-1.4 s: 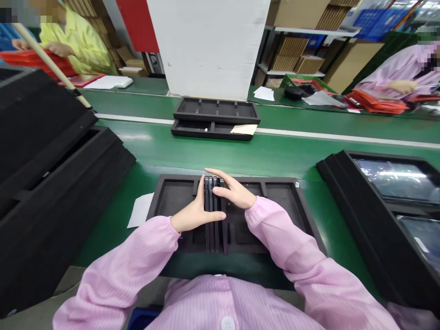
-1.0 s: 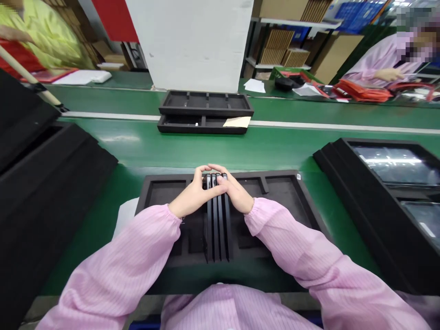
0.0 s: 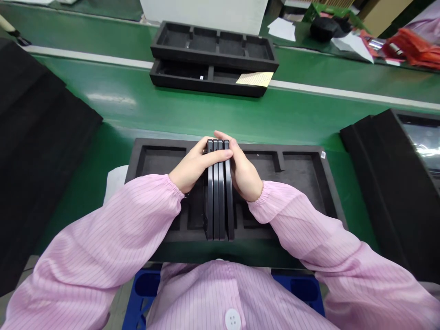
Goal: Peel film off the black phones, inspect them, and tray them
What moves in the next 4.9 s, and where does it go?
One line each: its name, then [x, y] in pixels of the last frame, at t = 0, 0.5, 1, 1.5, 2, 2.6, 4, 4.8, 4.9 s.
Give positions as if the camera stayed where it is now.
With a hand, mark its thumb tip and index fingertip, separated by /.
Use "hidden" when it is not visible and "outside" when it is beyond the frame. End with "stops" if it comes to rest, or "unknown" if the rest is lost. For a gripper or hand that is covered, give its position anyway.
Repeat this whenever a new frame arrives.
left hand: [232, 150]/[226, 146] [231, 150]/[224, 143] [230, 149]/[224, 145] [231, 143]/[223, 145] [227, 139]/[221, 147] [231, 139]/[223, 146] [233, 146]/[227, 144] [230, 152]/[221, 145] [230, 151]/[222, 146]
right hand: [230, 136]/[214, 133] [237, 139]/[222, 143] [233, 138]/[222, 145] [231, 139]/[220, 142] [234, 138]/[219, 145] [237, 136]/[223, 144] [230, 138]/[225, 137] [226, 139]/[219, 147] [225, 139]/[218, 147]

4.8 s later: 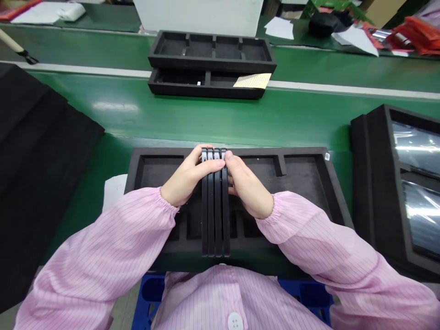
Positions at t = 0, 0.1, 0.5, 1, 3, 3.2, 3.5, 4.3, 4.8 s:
left hand: [225, 160]/[217, 153] [225, 159]/[218, 153] [225, 158]/[219, 155] [225, 156]/[217, 152] [216, 146]/[214, 151] [217, 145]/[216, 152] [218, 146]/[215, 152] stops

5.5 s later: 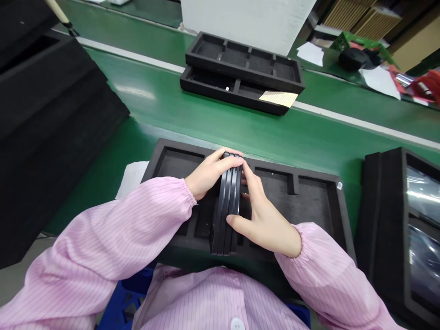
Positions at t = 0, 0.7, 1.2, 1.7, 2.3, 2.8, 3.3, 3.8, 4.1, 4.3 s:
stack of black phones: [226, 204] [226, 203] [227, 204] [228, 206] [226, 203] [223, 205] [238, 202] [228, 211] [227, 215] [229, 226]
single black phone: hidden hidden hidden hidden hidden hidden hidden [225, 209] [221, 208] [209, 204]
left hand: [244, 159]/[243, 157] [243, 158]/[241, 156] [243, 160]/[241, 156] [246, 159]/[243, 158] [242, 160]/[242, 158] [241, 158]/[242, 155] [252, 151]/[238, 147] [215, 172]/[212, 153] [227, 238]/[226, 203] [210, 238]/[216, 207]
right hand: [228, 217]/[241, 160] [228, 213]/[239, 161] [233, 186]/[241, 163] [231, 205]/[242, 163] [240, 219]/[225, 218] [245, 191]/[241, 168] [233, 175]/[240, 148] [237, 191]/[235, 155] [227, 193]/[224, 156] [225, 192]/[219, 146]

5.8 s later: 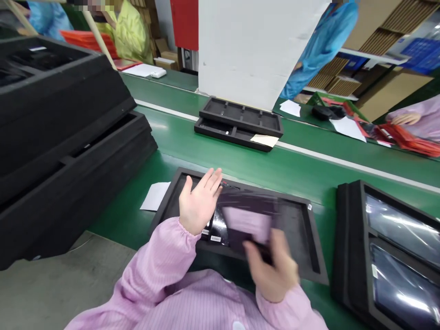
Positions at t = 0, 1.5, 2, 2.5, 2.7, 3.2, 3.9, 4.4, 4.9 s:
stack of black phones: [217, 220] [217, 220] [217, 220] [217, 220] [217, 220] [218, 210] [223, 209] [226, 214] [224, 203]
single black phone: [249, 223] [258, 235] [268, 210] [276, 191] [279, 184] [244, 224] [229, 220] [247, 223] [230, 212]
left hand: [191, 174]/[214, 169] [241, 206]/[235, 177] [253, 221]/[252, 184] [234, 207]/[226, 178] [208, 196]/[199, 176] [217, 214]/[201, 190] [220, 216]/[213, 199] [222, 219]/[213, 197] [221, 215]/[210, 194]
right hand: [249, 238]/[269, 218] [251, 232]/[245, 249] unknown

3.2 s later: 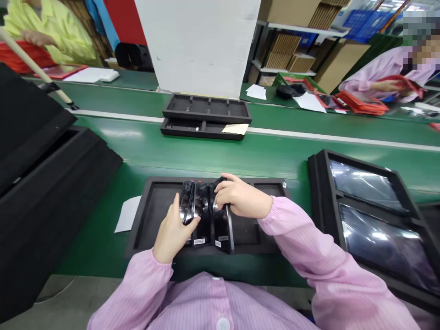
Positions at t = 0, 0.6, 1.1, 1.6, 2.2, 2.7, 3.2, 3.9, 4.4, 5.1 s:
stack of black phones: [195, 211] [200, 209] [205, 213] [198, 204] [206, 217] [215, 204] [209, 209] [203, 203] stops
single black phone: [223, 218] [209, 217] [228, 216] [209, 209] [214, 211] [222, 199] [217, 214] hidden hidden hidden
left hand: [197, 214]/[177, 193] [199, 216]/[191, 199] [203, 218]/[190, 197] [200, 215]/[186, 195] [198, 244]/[190, 203] [218, 222]/[194, 163] [216, 183]/[215, 178] [211, 184]/[209, 180] [211, 178]/[209, 181] [210, 178]/[210, 179]
right hand: [233, 200]/[222, 212] [212, 203]/[198, 202] [241, 209]/[232, 204] [215, 198]/[224, 182] [191, 247]/[222, 180] [199, 233]/[217, 171] [204, 186]/[206, 173] [206, 188]/[204, 171] [207, 184]/[201, 176] [206, 183]/[201, 177]

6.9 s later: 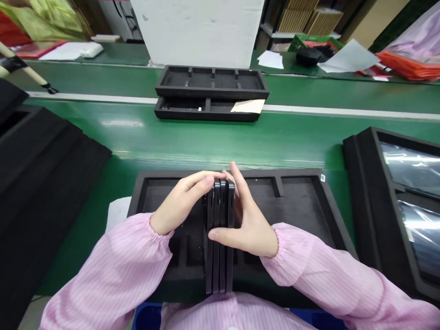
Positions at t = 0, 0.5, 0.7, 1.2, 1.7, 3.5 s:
stack of black phones: [219, 236] [220, 235] [220, 234] [227, 210] [230, 243] [233, 256]
left hand: [216, 175]/[227, 176] [215, 172]/[227, 176] [218, 180]/[215, 161] [245, 260]/[191, 149] [248, 311]/[191, 187] [256, 311]/[233, 223]
right hand: [206, 237]/[229, 162] [205, 237]/[217, 177] [206, 234]/[222, 175] [209, 262]/[242, 161] unknown

